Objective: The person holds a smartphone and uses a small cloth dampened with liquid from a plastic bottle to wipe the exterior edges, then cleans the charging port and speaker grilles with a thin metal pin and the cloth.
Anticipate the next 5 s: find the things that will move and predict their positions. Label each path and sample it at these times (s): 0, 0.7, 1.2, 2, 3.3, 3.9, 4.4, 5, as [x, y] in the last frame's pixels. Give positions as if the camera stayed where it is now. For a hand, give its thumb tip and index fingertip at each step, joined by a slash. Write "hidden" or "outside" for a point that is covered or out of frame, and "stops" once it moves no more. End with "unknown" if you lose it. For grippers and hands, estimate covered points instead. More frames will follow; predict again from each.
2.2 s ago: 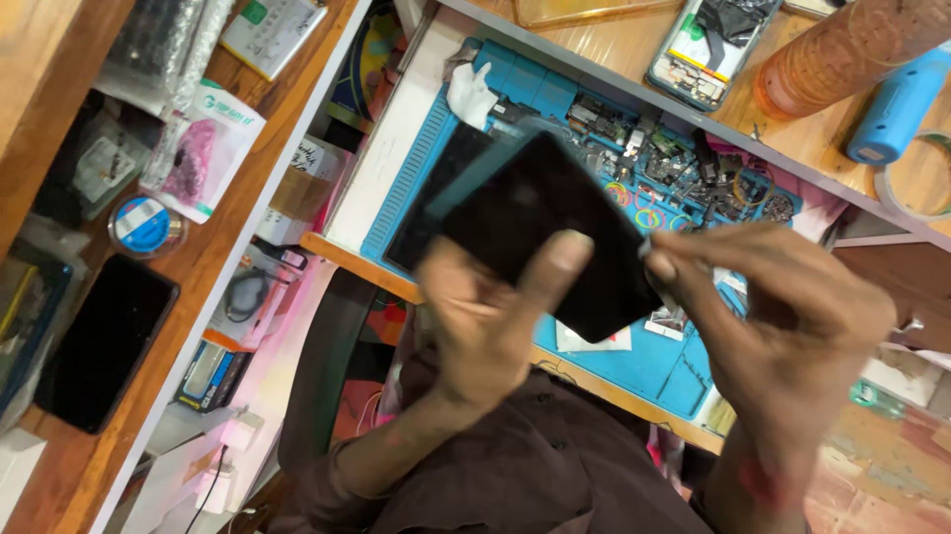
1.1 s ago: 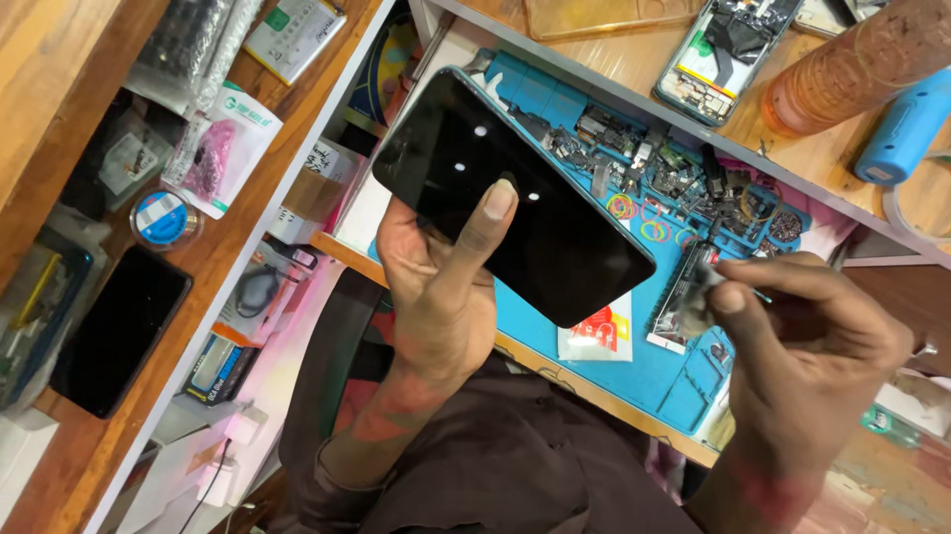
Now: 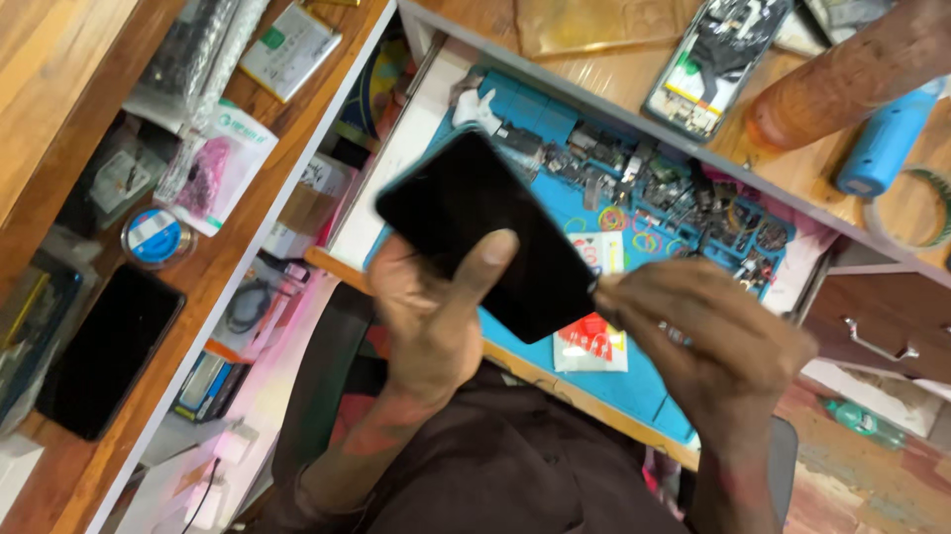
teal-edged smartphone: [490, 234] [495, 242] [510, 252] [530, 325] [573, 308] [570, 305] [564, 309] [545, 307]
small grey cloth: [599, 288] [656, 333] [668, 341] [685, 365] [699, 276] [617, 272] [612, 271] [678, 294]
left hand: [512, 247]/[496, 217] [468, 250]/[442, 197] [480, 275]/[443, 214] [487, 328]/[453, 252] [592, 314]/[598, 263] [594, 310]/[600, 240] [598, 314]/[592, 249] [550, 302]/[546, 236]
right hand: [595, 279]/[616, 259] [670, 337]/[688, 325] [669, 352]/[708, 330] [692, 394]/[696, 350] [704, 278]/[714, 248] [629, 281]/[646, 256] [636, 286]/[644, 268] [695, 289]/[701, 276]

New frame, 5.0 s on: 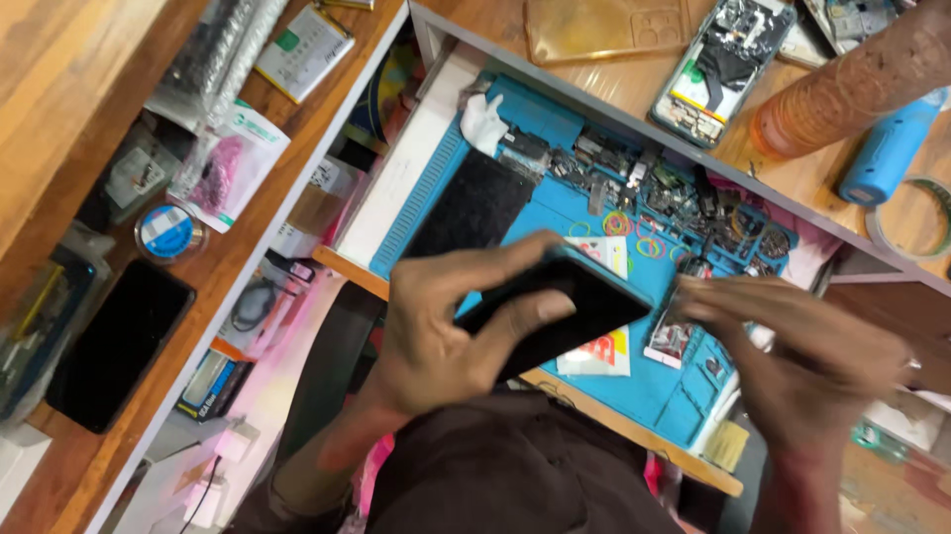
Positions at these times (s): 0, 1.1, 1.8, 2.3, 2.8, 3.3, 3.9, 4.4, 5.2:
teal-edged smartphone: [557, 309] [566, 313] [595, 333] [601, 330] [609, 350] [627, 338] [603, 328] [580, 346] [613, 315]
small grey cloth: [685, 301] [636, 299] [665, 343] [683, 331] [689, 329] [695, 327] hidden hidden [723, 299]
left hand: [562, 304]/[560, 241] [583, 315]/[579, 275] [599, 323]/[560, 257] [608, 350]/[585, 307] [624, 365]/[617, 315] [611, 344]/[636, 304] [601, 342]/[635, 292] [613, 338]/[635, 296] [606, 329]/[623, 293]
right hand: [701, 297]/[708, 284] [631, 294]/[653, 284] [671, 325]/[686, 314] [692, 337]/[710, 336] [683, 347]/[710, 346] [683, 329]/[718, 338] [602, 342]/[613, 319] [616, 322]/[630, 322] [733, 286]/[749, 287]

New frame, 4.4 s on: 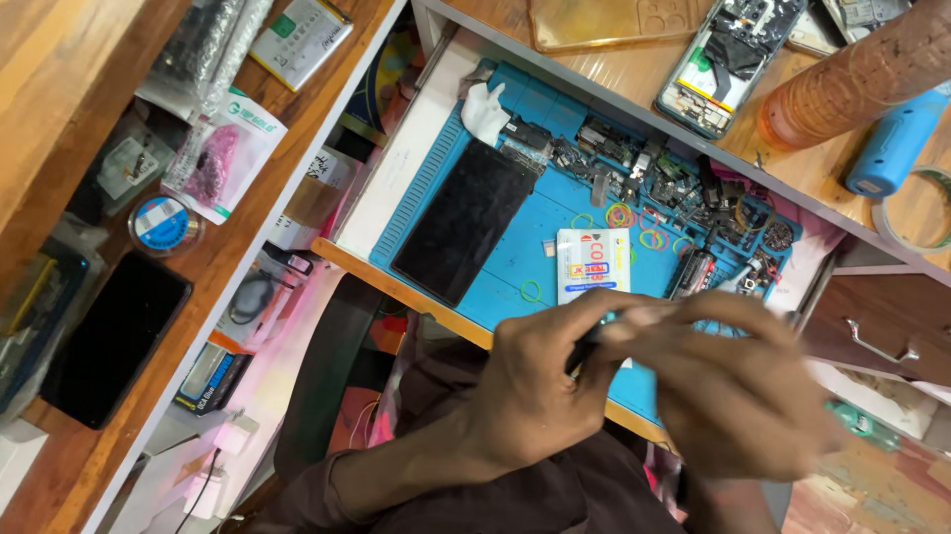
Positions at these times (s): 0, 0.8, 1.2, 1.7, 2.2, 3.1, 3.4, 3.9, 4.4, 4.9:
teal-edged smartphone: [588, 346] [624, 314] [628, 328] [597, 327] [611, 346] [620, 355] [623, 358] [617, 351] [610, 326] [575, 317]
small grey cloth: hidden [736, 301] [699, 322] [676, 329] [652, 337] hidden hidden [637, 349] [709, 328] [645, 327]
left hand: [622, 338]/[646, 296] [616, 329]/[635, 293] [628, 335]/[648, 301] [611, 335]/[637, 289] [597, 333]/[634, 273] [617, 343]/[643, 272] [612, 340]/[640, 265] [606, 335]/[644, 270] [623, 333]/[614, 255] [598, 340]/[580, 267]
right hand: [626, 322]/[641, 323] [746, 287]/[763, 289] [693, 322]/[727, 310] [636, 320]/[653, 314] [642, 351]/[682, 315] [626, 360]/[651, 335] [653, 334]/[668, 321] [648, 343]/[673, 320] [702, 327]/[731, 308] [634, 336]/[675, 324]

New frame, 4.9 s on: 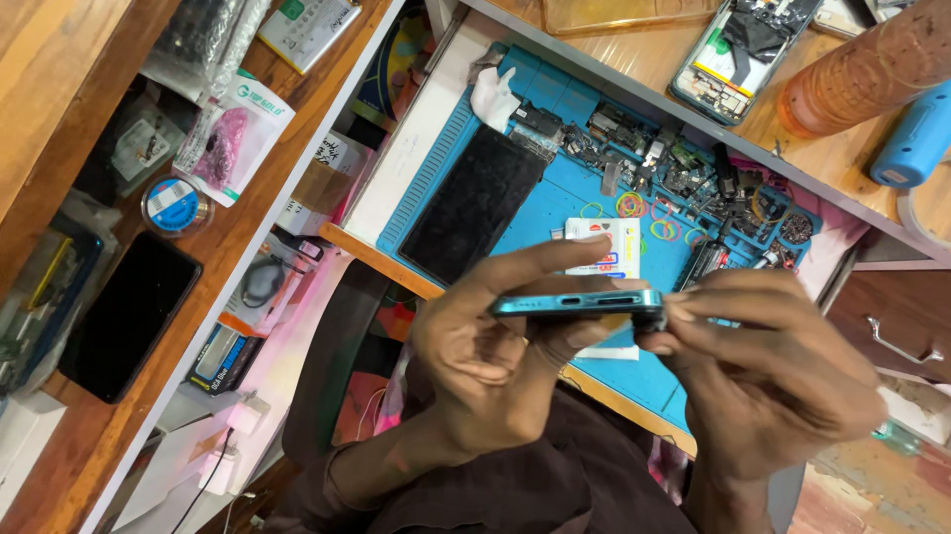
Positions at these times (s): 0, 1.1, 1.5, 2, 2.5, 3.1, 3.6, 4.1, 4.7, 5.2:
teal-edged smartphone: [576, 306] [548, 299] [540, 300] [574, 374] [599, 376] [558, 275] [558, 273] [584, 316] [531, 272] [558, 260]
small grey cloth: [651, 317] [613, 303] [604, 303] hidden hidden [628, 338] [630, 323] [642, 300] [690, 309] [729, 315]
left hand: [600, 330]/[583, 254] [587, 298]/[573, 278] [580, 295]/[564, 273] [640, 389]/[612, 329] [654, 403]/[632, 342] [572, 216]/[566, 206] [581, 222]/[571, 216] [614, 268]/[600, 260] [561, 227]/[544, 214] [530, 181]/[529, 180]
right hand: [639, 326]/[682, 315] [615, 318]/[645, 307] [610, 317]/[630, 308] [648, 363]/[675, 363] [653, 394]/[704, 375] [643, 340]/[663, 325] [637, 328]/[663, 312] [637, 300]/[665, 289] [630, 336]/[634, 311] [754, 299]/[769, 311]

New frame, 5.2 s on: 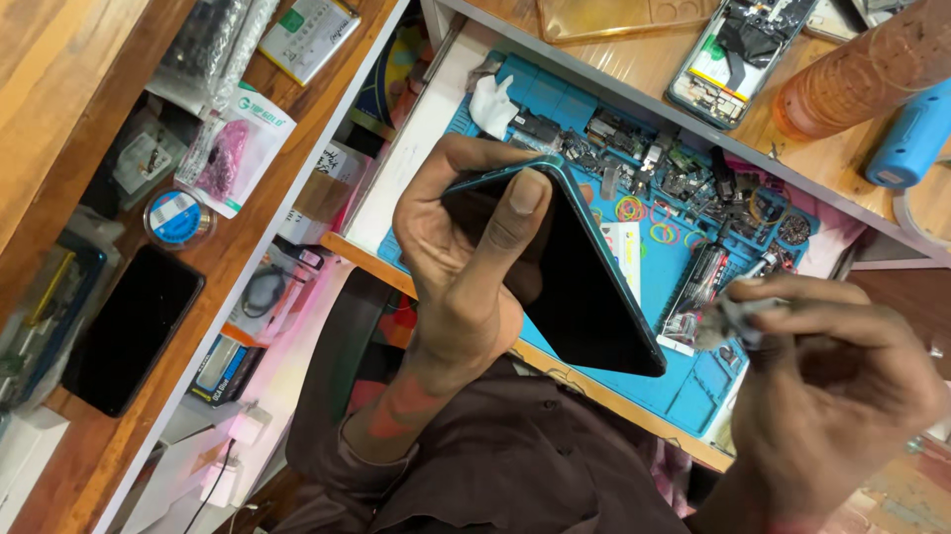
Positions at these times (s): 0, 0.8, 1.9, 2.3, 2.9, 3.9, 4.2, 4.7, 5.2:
teal-edged smartphone: [562, 267] [572, 299] [532, 264] [550, 259] [559, 271] [603, 346] [616, 350] [592, 364] [596, 361]
small grey cloth: [731, 319] [635, 274] [645, 339] hidden hidden [692, 278] [681, 261] [691, 286] [702, 294]
orange-tinted plastic bottle: [865, 76] [865, 76] [865, 76] [865, 76] [865, 76] [865, 76] [865, 76] [902, 72] [878, 288]
left hand: [533, 188]/[532, 186] [594, 250]/[571, 230] [543, 196]/[548, 209] [559, 211]/[551, 190] [591, 225]/[586, 227] [637, 299]/[657, 274] [651, 299]/[664, 272] [627, 325]/[645, 295] [645, 347]/[669, 316]
right hand: [756, 302]/[771, 314] [636, 291]/[672, 273] [605, 320]/[623, 294] [607, 299]/[623, 275] [631, 335]/[637, 319] [719, 275]/[722, 245] [704, 277]/[715, 252] [872, 84]/[946, 45] [913, 146]/outside

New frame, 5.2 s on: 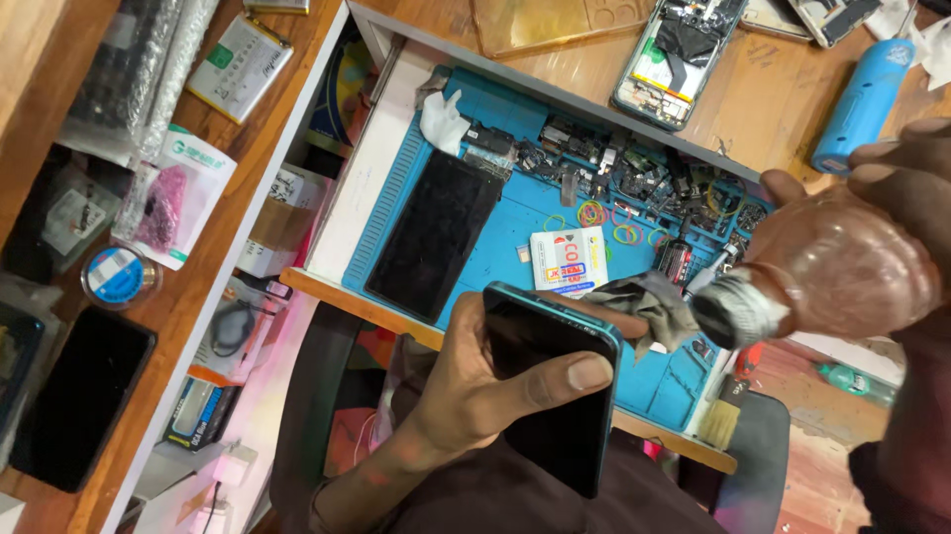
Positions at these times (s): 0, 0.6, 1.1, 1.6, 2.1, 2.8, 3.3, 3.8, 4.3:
teal-edged smartphone: [553, 386] [548, 393] [551, 394] [553, 398] [559, 395] [552, 356] [528, 319] stops
small grey cloth: [648, 307] [644, 317] [649, 321] [660, 322] [661, 326] [639, 287] [645, 273] [583, 283] [592, 286]
orange-tinted plastic bottle: [829, 270] [835, 276] [833, 325] [841, 331] [838, 111] [766, 95] stops
left hand: [595, 369]/[622, 329] [590, 384]/[617, 354] [586, 386]/[616, 356] [589, 385]/[625, 358] [588, 376]/[620, 348] [580, 333]/[605, 305] [528, 248]/[538, 248] [537, 251]/[544, 248] [537, 259]/[547, 263]
right hand: [846, 127]/[894, 102] [858, 152]/[911, 127] [831, 156]/[886, 132] [820, 166]/[875, 143] [829, 73]/[907, 49] [705, 288]/[624, 257] [667, 258]/[701, 246] [599, 295]/[645, 256] [625, 290]/[669, 246]

